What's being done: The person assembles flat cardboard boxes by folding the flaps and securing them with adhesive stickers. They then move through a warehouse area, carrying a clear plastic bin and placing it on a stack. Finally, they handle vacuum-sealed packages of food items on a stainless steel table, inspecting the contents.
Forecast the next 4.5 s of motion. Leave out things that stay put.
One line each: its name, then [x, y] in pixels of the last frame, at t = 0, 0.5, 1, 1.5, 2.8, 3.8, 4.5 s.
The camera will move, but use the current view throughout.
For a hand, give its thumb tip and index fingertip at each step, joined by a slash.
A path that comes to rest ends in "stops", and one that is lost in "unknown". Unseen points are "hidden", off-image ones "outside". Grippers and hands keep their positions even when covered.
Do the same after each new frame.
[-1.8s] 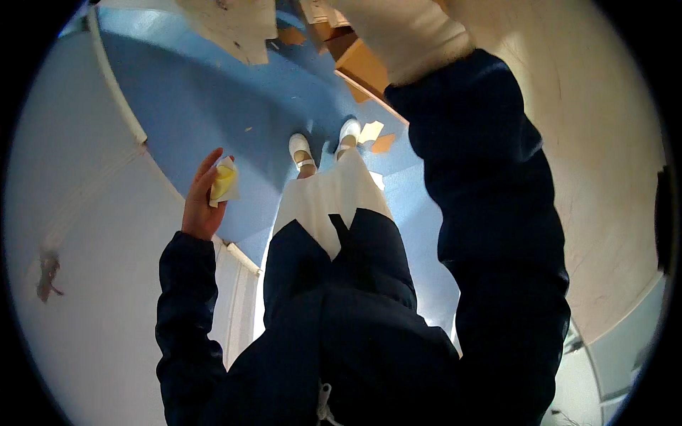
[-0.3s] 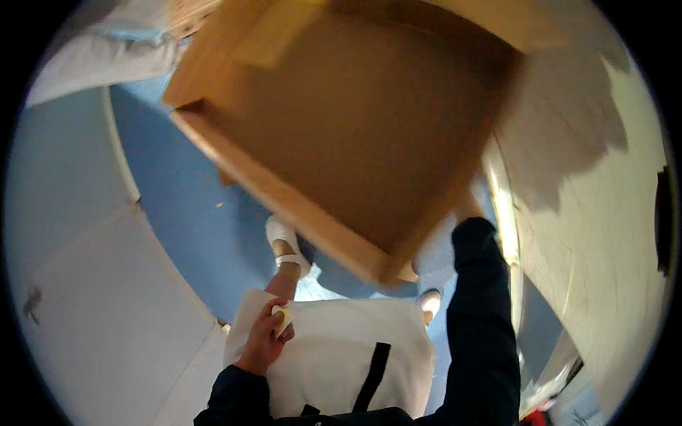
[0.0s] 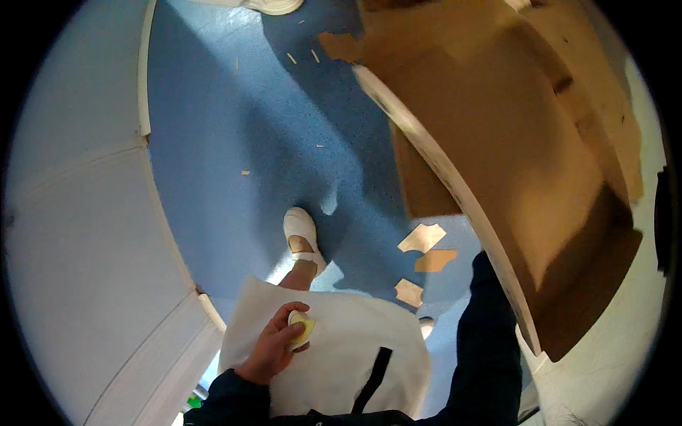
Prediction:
wad of yellow sticker backing paper: [300, 329] [256, 295] [245, 271] [244, 275] hidden hidden hidden
shallow open cardboard box: [517, 176] [560, 165] stops
small yellow paper scrap: hidden [457, 131] [365, 50] [347, 69] hidden hidden hidden
left hand: [303, 326]/[306, 312] [255, 287]/[264, 277] [247, 264]/[254, 257] [243, 267]/[252, 263] unknown
right hand: [485, 197]/[493, 188] [455, 140]/[460, 133] [360, 41]/[370, 29] [346, 66]/[348, 55] unknown

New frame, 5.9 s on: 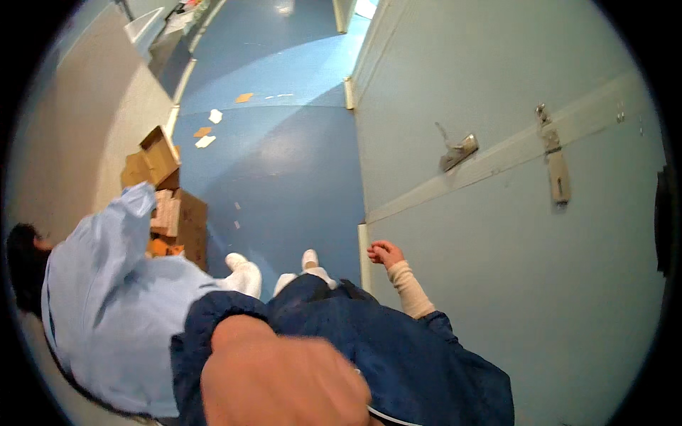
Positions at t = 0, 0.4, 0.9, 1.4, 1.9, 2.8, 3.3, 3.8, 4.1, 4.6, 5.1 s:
gray door with metal lever handle: [469, 91] [469, 91] [497, 91] [519, 77] [529, 56] [515, 60] hidden hidden hidden hidden hidden
left hand: outside outside/[499, 25] outside/[444, 6] [488, 95]/[489, 98] [524, 127]/[525, 130] [516, 113]/[513, 113] [515, 124]/[512, 124] [532, 157]/[530, 159] [535, 156]/[532, 158] [524, 134]/[520, 135] [548, 147]/[546, 147]
right hand: [376, 246]/[372, 244] [405, 151]/[396, 151] [416, 150]/[417, 151] [472, 147]/[472, 144] [486, 123]/[485, 124] [434, 220]/[429, 221] [514, 229]/[513, 229] [501, 235]/[498, 237] [534, 225]/[531, 226] [533, 208]/[532, 209] [533, 203]/[531, 205]

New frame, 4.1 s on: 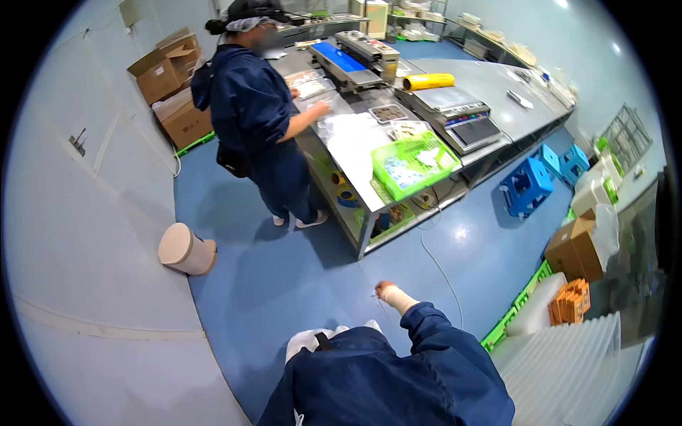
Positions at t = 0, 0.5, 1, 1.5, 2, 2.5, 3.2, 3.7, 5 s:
left hand: [269, 360]/[272, 357] [228, 366]/[232, 366] [190, 262]/[191, 261] [170, 237]/[171, 240] [161, 162]/[161, 164] [206, 108]/[209, 110] [247, 89]/[249, 91] [263, 90]/[265, 93] [263, 90]/[265, 93]
right hand: [376, 291]/[376, 291] [342, 295]/[344, 295] [322, 282]/[324, 282] [273, 238]/[276, 239] [244, 205]/[243, 209] [248, 163]/[249, 166] [251, 142]/[251, 143] [254, 161]/[256, 165] [246, 148]/[245, 150]

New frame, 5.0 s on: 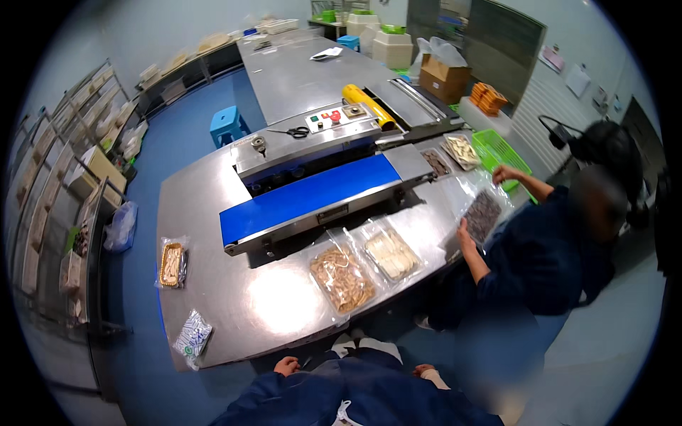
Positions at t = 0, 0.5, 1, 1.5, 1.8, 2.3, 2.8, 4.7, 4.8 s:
left hand: [296, 361]/[296, 359] [300, 379]/[301, 376] [378, 379]/[379, 378] [466, 365]/[466, 361] [537, 341]/[537, 336] [567, 293]/[565, 290] [577, 245]/[575, 242] [602, 183]/[601, 184] [600, 181]/[599, 183]
right hand: [414, 366]/[413, 367] outside/[402, 425] outside [468, 419]/[465, 417] [511, 391]/[510, 390] [547, 360]/[545, 359] [577, 271]/[576, 270] [607, 207]/[606, 208] [609, 205]/[607, 206]

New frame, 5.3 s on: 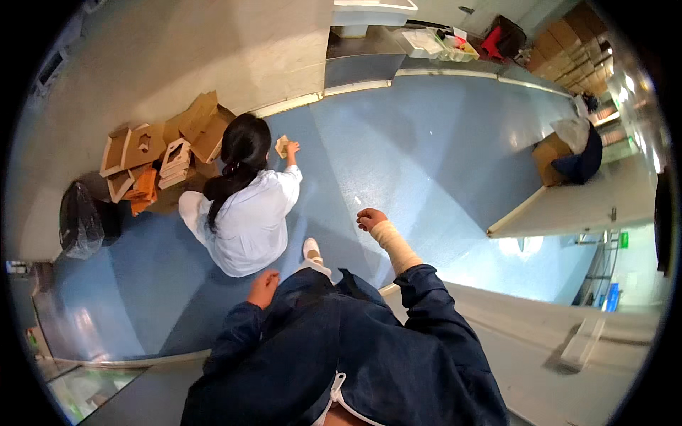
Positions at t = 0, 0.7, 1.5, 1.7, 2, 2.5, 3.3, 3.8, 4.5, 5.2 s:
stack of brown and white cardboard cutouts: [282, 146] [282, 146] [300, 135] [299, 144] [302, 140] [328, 113] [482, 86] [519, 82] [539, 74] [559, 82]
left hand: [278, 279]/[279, 273] [275, 225]/[276, 224] [323, 235]/[320, 238] [332, 241]/[329, 243] [331, 229]/[328, 230] [330, 115]/[323, 111] [479, 85]/[478, 84] [513, 81]/[513, 86] [541, 73]/[540, 73] [559, 80]/[558, 81]
right hand: [362, 218]/[359, 215] [309, 133]/[308, 134] [301, 144]/[305, 137] [304, 144]/[307, 131] [306, 140]/[306, 135] [338, 110]/[334, 98] [489, 84]/[490, 82] [526, 81]/[524, 80] [541, 80]/[539, 81] [559, 85]/[557, 86]

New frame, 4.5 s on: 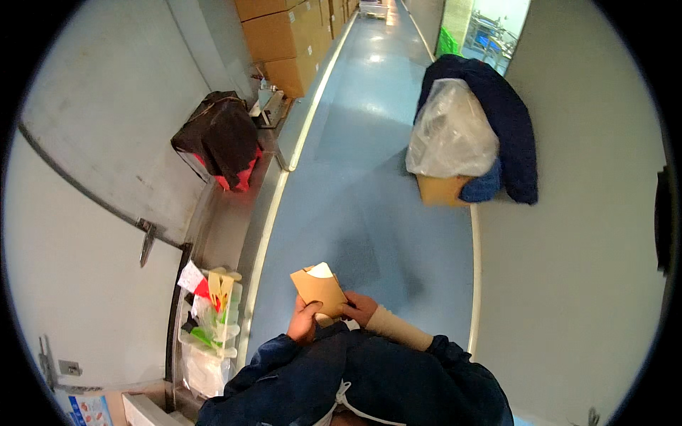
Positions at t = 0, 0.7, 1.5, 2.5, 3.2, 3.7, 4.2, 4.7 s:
stack of brown and white cardboard cutouts: [320, 292] [353, 99] [382, 42] [395, 24] [388, 11] [408, 16] [397, 4] [408, 8]
left hand: [320, 304]/[318, 283] [348, 107]/[348, 102] [354, 38]/[355, 40] [343, 42]/[342, 43] [349, 33]/[349, 33] [366, 13]/[365, 14] [366, 16]/[365, 18] [373, 11]/[372, 12]
right hand: [339, 306]/[339, 299] [360, 113]/[359, 115] [385, 48]/[384, 51] [398, 28]/[398, 29] [391, 14]/[391, 16] [409, 19]/[410, 20] [399, 7]/[400, 8] [410, 10]/[410, 10]

